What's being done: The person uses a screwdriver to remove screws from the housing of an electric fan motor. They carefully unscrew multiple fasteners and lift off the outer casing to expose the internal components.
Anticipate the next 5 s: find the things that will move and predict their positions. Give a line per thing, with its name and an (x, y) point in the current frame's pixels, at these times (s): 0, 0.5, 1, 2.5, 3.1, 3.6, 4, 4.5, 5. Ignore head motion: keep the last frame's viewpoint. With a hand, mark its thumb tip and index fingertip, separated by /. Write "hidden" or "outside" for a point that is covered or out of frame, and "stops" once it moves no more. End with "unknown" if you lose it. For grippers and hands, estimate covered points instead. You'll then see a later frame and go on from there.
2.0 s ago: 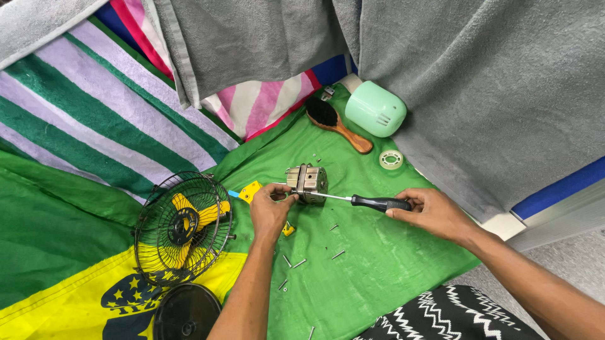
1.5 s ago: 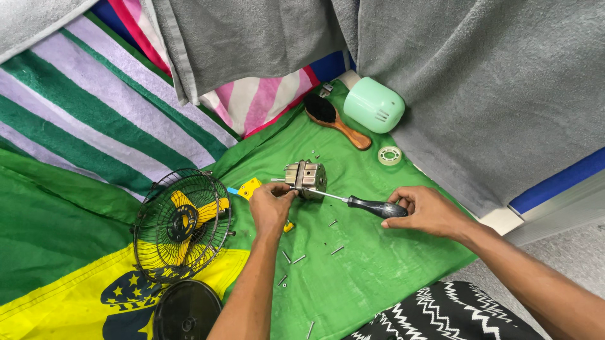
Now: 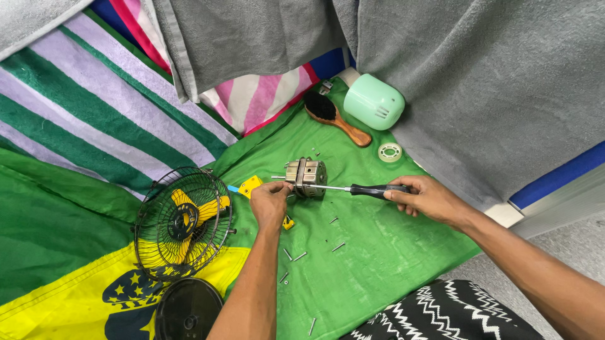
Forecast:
left hand: (289, 187)/(286, 184) (289, 187)/(285, 182) (284, 187)/(284, 190) (285, 189)/(281, 185) (286, 186)/(281, 178) (289, 188)/(285, 182) (286, 185)/(282, 182) (286, 187)/(280, 185) (303, 203)/(297, 200)
right hand: (387, 195)/(386, 197) (389, 183)/(390, 200) (386, 196)/(382, 176) stops

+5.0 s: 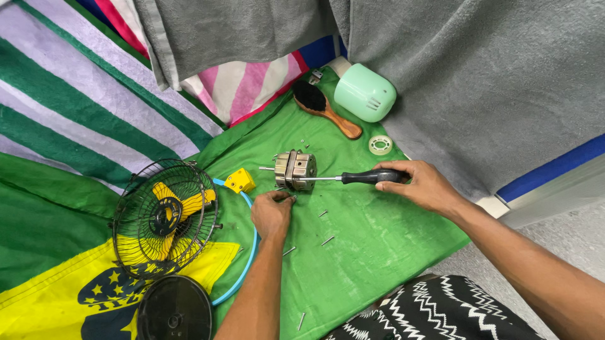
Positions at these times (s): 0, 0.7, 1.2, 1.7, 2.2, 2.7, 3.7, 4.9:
left hand: (292, 198)/(286, 195) (289, 196)/(286, 196) (273, 183)/(270, 183) (274, 175)/(273, 173) (270, 173)/(267, 171) (270, 169)/(269, 167) (276, 176)/(271, 176) (278, 178)/(275, 178)
right hand: (379, 189)/(375, 171) (378, 190)/(375, 173) (377, 187)/(374, 175) (377, 185)/(376, 173) (370, 185)/(369, 174) (366, 187)/(367, 175) (372, 177)/(371, 169) (371, 176)/(370, 167)

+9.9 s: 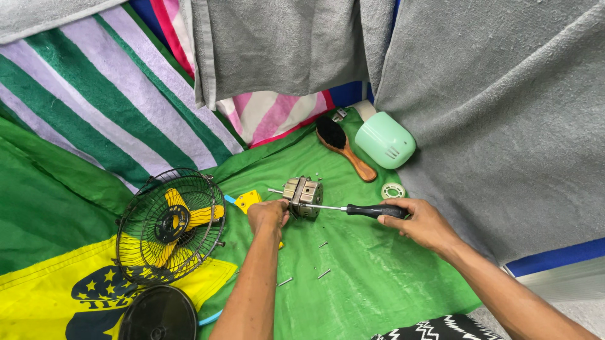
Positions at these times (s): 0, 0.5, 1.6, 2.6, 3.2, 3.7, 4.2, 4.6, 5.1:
right hand: (379, 222)/(379, 208) (383, 218)/(383, 210) (382, 219)/(384, 207) (382, 215)/(387, 230) (382, 213)/(384, 230) (384, 210)/(385, 228) (382, 234)/(384, 216) stops

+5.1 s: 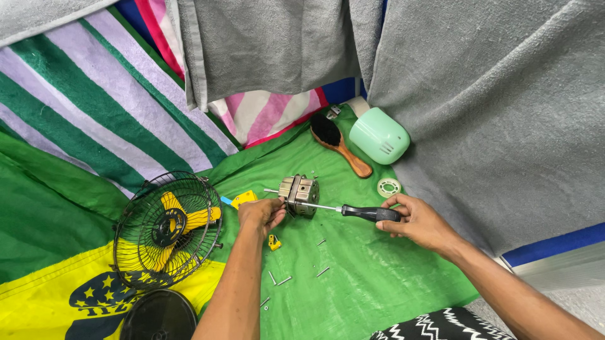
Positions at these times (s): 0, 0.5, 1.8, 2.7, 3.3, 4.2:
right hand: (379, 227)/(381, 214) (380, 226)/(382, 211) (381, 208)/(384, 229) (382, 211)/(381, 229) (381, 210)/(379, 239) (376, 203)/(365, 230)

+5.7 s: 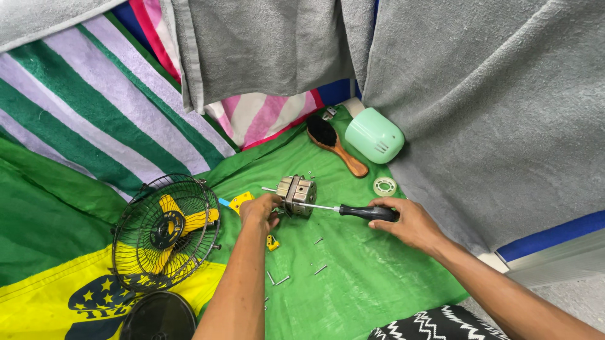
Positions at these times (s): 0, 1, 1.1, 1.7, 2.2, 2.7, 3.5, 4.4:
right hand: (372, 227)/(372, 207) (374, 215)/(373, 201) stops

